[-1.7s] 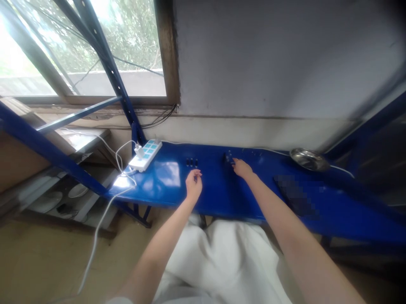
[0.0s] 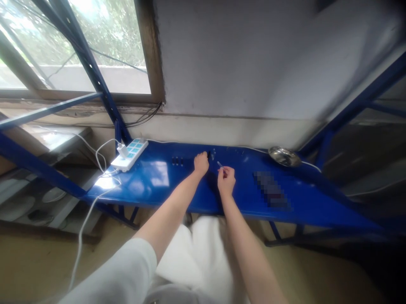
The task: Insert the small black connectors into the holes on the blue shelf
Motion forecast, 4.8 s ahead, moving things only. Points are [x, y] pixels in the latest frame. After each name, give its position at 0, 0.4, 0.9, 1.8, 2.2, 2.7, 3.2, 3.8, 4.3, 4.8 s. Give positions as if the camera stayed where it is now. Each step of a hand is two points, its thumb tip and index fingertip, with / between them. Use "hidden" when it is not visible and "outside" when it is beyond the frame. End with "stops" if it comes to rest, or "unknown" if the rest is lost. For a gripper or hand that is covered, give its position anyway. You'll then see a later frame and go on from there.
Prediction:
small silver-tipped connector: [221, 166] [221, 166] [218, 167] [211, 170] [213, 167] [190, 162] stops
small black connector cap: [209, 156] [213, 157] [210, 160] [208, 169] [213, 165] [190, 160] stops
left hand: [206, 159]/[208, 158] [211, 158]/[211, 158] [208, 160]/[207, 160] [207, 166]/[206, 164] [190, 167]/[189, 165] [177, 170]/[179, 170] [177, 170]/[179, 171] [178, 171]/[181, 171] [179, 170]/[180, 171] [196, 177]/[199, 174]
right hand: [222, 169]/[223, 168] [223, 169]/[224, 167] [222, 170]/[222, 168] [213, 172]/[212, 169] [211, 167]/[213, 167] [191, 164]/[191, 164] [188, 167]/[188, 166] [216, 164]/[215, 163] [211, 160]/[214, 160] [212, 160]/[213, 161]

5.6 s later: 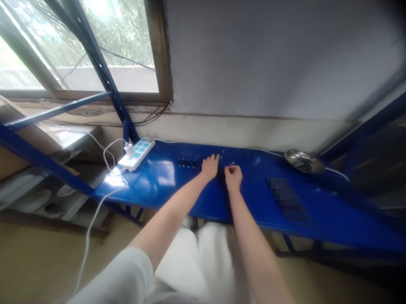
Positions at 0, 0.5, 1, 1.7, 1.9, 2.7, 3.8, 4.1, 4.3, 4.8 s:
small silver-tipped connector: [228, 167] [228, 166] [222, 168] [220, 169] [220, 169] [216, 172] [200, 167] stops
small black connector cap: [218, 159] [221, 160] [219, 166] [218, 168] [218, 168] [214, 171] [200, 163] stops
left hand: [214, 165]/[220, 156] [219, 160]/[221, 160] [219, 165]/[221, 165] [218, 168]/[218, 168] [217, 168]/[217, 168] [214, 173]/[214, 170] [189, 173]/[192, 176] stops
right hand: [227, 168]/[229, 169] [225, 168]/[227, 169] [222, 169]/[223, 171] [219, 171]/[219, 171] [218, 171]/[218, 171] [217, 172]/[216, 172] [200, 169]/[202, 167] [219, 162]/[221, 164] [221, 161]/[227, 160] [216, 158]/[220, 157]

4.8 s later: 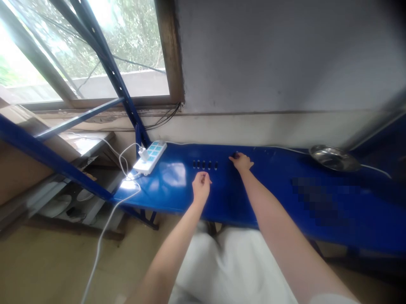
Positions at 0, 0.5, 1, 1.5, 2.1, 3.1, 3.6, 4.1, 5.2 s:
small silver-tipped connector: [233, 158] [231, 170] [228, 170] [227, 171] [227, 170] [227, 170] [227, 174] [226, 171] [223, 170]
small black connector cap: [235, 155] [232, 169] [226, 171] [220, 173] [221, 173] [221, 171] [225, 172] [226, 168] [223, 165]
left hand: [208, 175]/[208, 175] [218, 181]/[219, 173] [224, 179]/[227, 170] [219, 176]/[218, 174] [218, 175]/[218, 173] [218, 176]/[219, 168] [224, 179]/[226, 169] [217, 176]/[219, 169] [212, 174]/[216, 178]
right hand: [231, 158]/[234, 157] [230, 168]/[232, 169] [230, 172]/[227, 171] [227, 172]/[225, 170] [230, 171]/[227, 169] [230, 172]/[227, 168] [227, 173]/[226, 167] [225, 172]/[227, 173] [237, 174]/[235, 172]

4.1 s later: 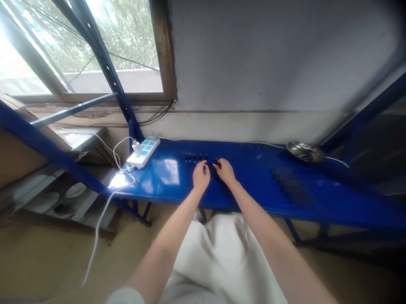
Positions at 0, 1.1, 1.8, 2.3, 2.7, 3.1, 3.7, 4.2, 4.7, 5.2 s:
left hand: [207, 167]/[208, 161] [202, 165]/[205, 169] [202, 166]/[205, 170] [202, 166]/[205, 170] [202, 166]/[205, 170] [202, 166]/[205, 170] [206, 166]/[206, 165] [209, 168]/[212, 163] [209, 169]/[212, 165] [211, 169]/[214, 167]
right hand: [215, 164]/[216, 165] [225, 165]/[223, 164] [223, 165]/[222, 165] [223, 166]/[221, 165] [222, 166]/[220, 165] [212, 165]/[214, 163] [213, 162]/[212, 162] [218, 167]/[214, 164] [224, 164]/[220, 166] [223, 164]/[222, 172]

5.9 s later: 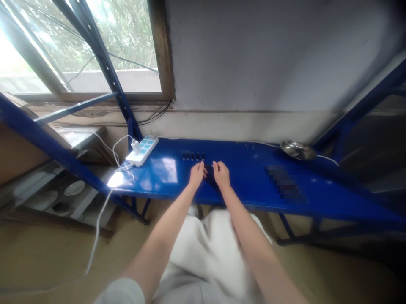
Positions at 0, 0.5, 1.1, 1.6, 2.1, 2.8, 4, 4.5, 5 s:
small silver-tipped connector: [213, 164] [214, 162] [206, 166] [208, 165] [219, 154] [222, 150] stops
small black connector cap: [205, 165] [208, 164] [204, 165] [207, 166] [219, 153] [222, 149] stops
left hand: [203, 162]/[205, 170] [207, 164]/[207, 168] [202, 163]/[205, 166] [205, 165]/[209, 167] [203, 165]/[206, 165] [205, 166]/[207, 167] [203, 165]/[205, 167] [200, 164]/[201, 166] [201, 159]/[199, 153]
right hand: [215, 163]/[215, 169] [220, 162]/[218, 164] [207, 167]/[206, 171] [207, 169]/[208, 172] [219, 156]/[222, 158] [222, 153]/[223, 153] [221, 161]/[221, 157] [202, 161]/[204, 160] [207, 164]/[207, 166]

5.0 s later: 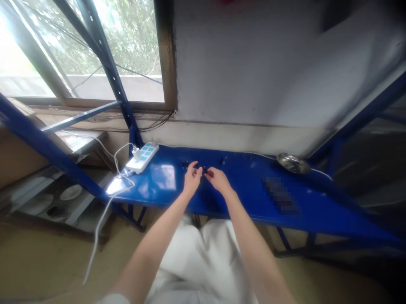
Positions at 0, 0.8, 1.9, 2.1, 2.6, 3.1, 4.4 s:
small silver-tipped connector: [205, 172] [209, 166] [208, 168] [208, 167] [205, 165] [203, 171] [225, 171]
small black connector cap: [204, 171] [204, 166] [201, 168] [200, 167] [199, 166] [200, 171] [224, 170]
left hand: [201, 170]/[198, 163] [201, 167]/[202, 164] [199, 162]/[196, 176] [196, 161]/[197, 173] [199, 166]/[198, 171] [200, 168]/[200, 174] unknown
right hand: [206, 174]/[206, 176] [214, 163]/[210, 166] [212, 165]/[209, 169] [214, 165]/[211, 168] [213, 166]/[210, 162] [204, 172]/[202, 173] [224, 170]/[226, 174]

